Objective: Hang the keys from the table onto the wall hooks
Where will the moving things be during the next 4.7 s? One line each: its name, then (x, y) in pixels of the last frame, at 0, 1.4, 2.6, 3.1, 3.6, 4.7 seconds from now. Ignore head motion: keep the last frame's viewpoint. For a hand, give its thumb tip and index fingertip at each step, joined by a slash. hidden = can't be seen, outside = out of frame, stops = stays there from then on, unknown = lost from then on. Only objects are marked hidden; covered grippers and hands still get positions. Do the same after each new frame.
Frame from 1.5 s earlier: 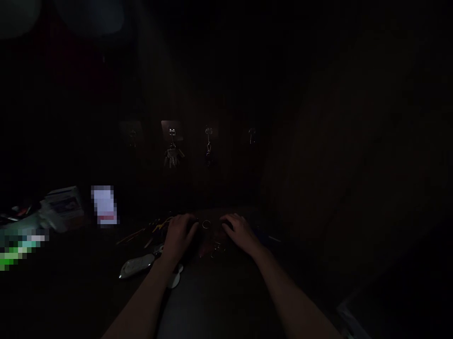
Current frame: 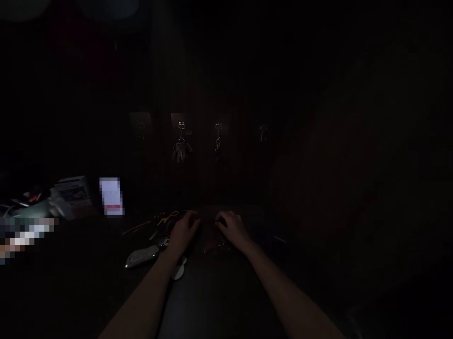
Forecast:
dark key bunch with a long key: (217, 224) (229, 173) (218, 164) stops
left hand: (199, 220)/(200, 216) (199, 220)/(202, 218) (199, 221)/(202, 217) (199, 220)/(202, 218) (200, 220)/(203, 217) (215, 236)/(218, 238)
right hand: (218, 223)/(215, 222) (234, 165)/(234, 162) (220, 153)/(223, 156) (221, 184)/(219, 185) (229, 212)/(227, 211) (221, 246)/(219, 243)

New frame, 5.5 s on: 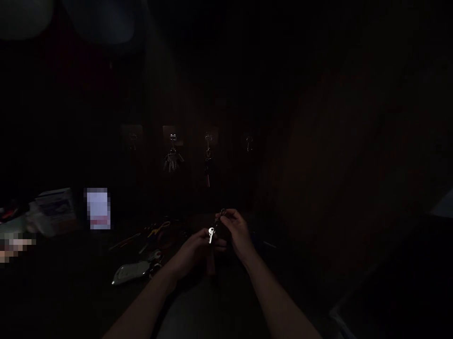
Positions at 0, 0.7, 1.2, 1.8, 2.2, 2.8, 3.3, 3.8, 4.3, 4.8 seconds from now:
keys with a red tag: (212, 241) (215, 231) (216, 227) (208, 219) (213, 191) (209, 168) (205, 172) stops
left hand: (212, 240)/(217, 237) (212, 236)/(218, 234) (208, 231)/(215, 229) (206, 230)/(206, 221) (201, 225)/(201, 219) (195, 222)/(194, 218) (195, 223)/(194, 218) (194, 223)/(192, 218) (193, 226)/(194, 219) (181, 230)/(185, 230)
right hand: (222, 217)/(223, 214) (225, 214)/(226, 211) (223, 217)/(222, 210) (212, 203)/(214, 198) (211, 170)/(215, 169) (209, 155)/(210, 154) (211, 172)/(213, 166) (215, 202)/(210, 193) (218, 231)/(210, 225) (214, 234)/(205, 230)

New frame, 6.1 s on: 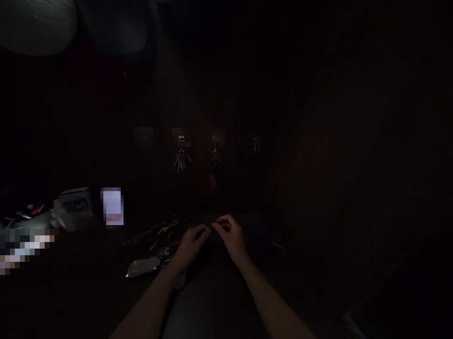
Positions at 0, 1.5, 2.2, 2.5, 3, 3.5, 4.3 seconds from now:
black-headed key on a ring: (213, 231) (225, 220) (255, 177) (256, 164) (255, 163) (253, 170) (253, 170)
left hand: (211, 229)/(213, 236) (211, 232)/(211, 231) (206, 235)/(209, 232) (206, 235)/(210, 236) (206, 236)/(211, 236) (206, 236)/(210, 236) (183, 219)/(182, 216)
right hand: (214, 223)/(216, 223) (228, 214)/(227, 213) (255, 168)/(254, 168) (258, 153)/(262, 151) (254, 159)/(259, 158) (249, 195)/(252, 188) (225, 233)/(216, 230)

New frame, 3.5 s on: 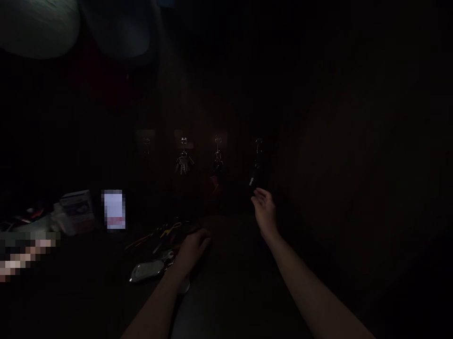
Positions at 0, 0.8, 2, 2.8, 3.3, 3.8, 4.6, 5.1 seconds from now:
black key fob on a ring: hidden hidden hidden (173, 219) (203, 229) (216, 235) (222, 241) (224, 242)
keys with white fob and mouse-shaped tag: (149, 271) (149, 271) (218, 267) (217, 256) stops
left hand: (209, 239)/(213, 239) (186, 222)/(185, 218) (219, 247)/(219, 245) (173, 215)/(175, 215) (196, 215)/(203, 216) (209, 222)/(213, 220) (217, 229)/(218, 223) (220, 232)/(219, 228)
right hand: (252, 197)/(255, 190) (228, 236)/(219, 232) (228, 236)/(218, 234) (228, 235)/(219, 233) (229, 230)/(222, 228) (212, 247)/(214, 228) (226, 225)/(226, 228) (227, 228)/(223, 229)

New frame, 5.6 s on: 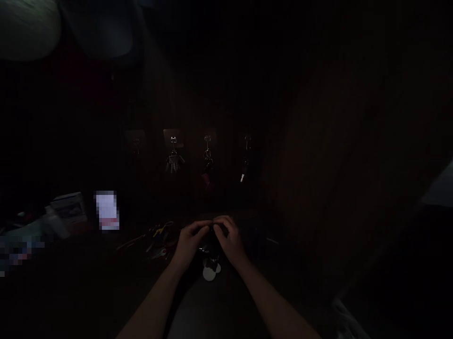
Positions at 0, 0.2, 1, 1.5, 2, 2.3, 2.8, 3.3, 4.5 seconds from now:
black key fob on a ring: (213, 234) (213, 232) (229, 227) (251, 182) (251, 165) (248, 167) stops
keys with white fob and mouse-shaped tag: (206, 251) (206, 251) (206, 251) (206, 251) (206, 251) (206, 251) (206, 251) (206, 251) (213, 243)
left hand: (210, 228)/(211, 223) (209, 226)/(206, 218) (187, 219)/(186, 213) (190, 221)/(189, 216) (191, 222)/(191, 218) (191, 221)/(191, 219) (191, 221)/(191, 219) (189, 221)/(191, 218) (212, 239)/(214, 231)
right hand: (217, 226)/(213, 226) (215, 226)/(214, 229) (232, 213)/(231, 215) (254, 168)/(255, 171) (253, 149)/(253, 151) (249, 154)/(250, 156) (252, 180)/(252, 175) (234, 217)/(233, 211) (225, 231)/(217, 228)

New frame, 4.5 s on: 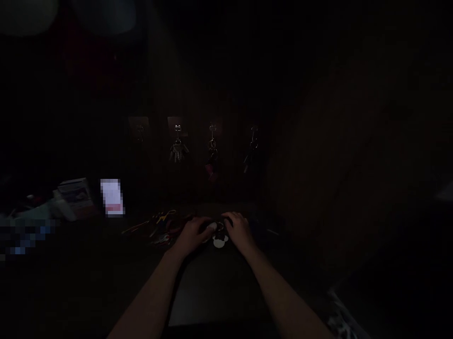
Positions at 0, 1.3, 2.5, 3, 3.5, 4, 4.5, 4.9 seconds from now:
keys with white fob and mouse-shaped tag: (215, 231) (219, 235) (217, 233) (217, 235) (216, 234) (220, 235) (238, 205) (249, 176)
left hand: (214, 228)/(216, 220) (211, 220)/(214, 217) (200, 207)/(211, 214) (211, 214)/(211, 219) (208, 212)/(210, 217) (208, 211)/(213, 217) (204, 210)/(207, 217) (207, 212)/(209, 219)
right hand: (226, 220)/(219, 217) (223, 214)/(223, 208) (217, 213)/(216, 217) (218, 211)/(219, 218) (219, 211)/(216, 209) (221, 210)/(219, 207) (242, 186)/(240, 183) (259, 158)/(257, 156)

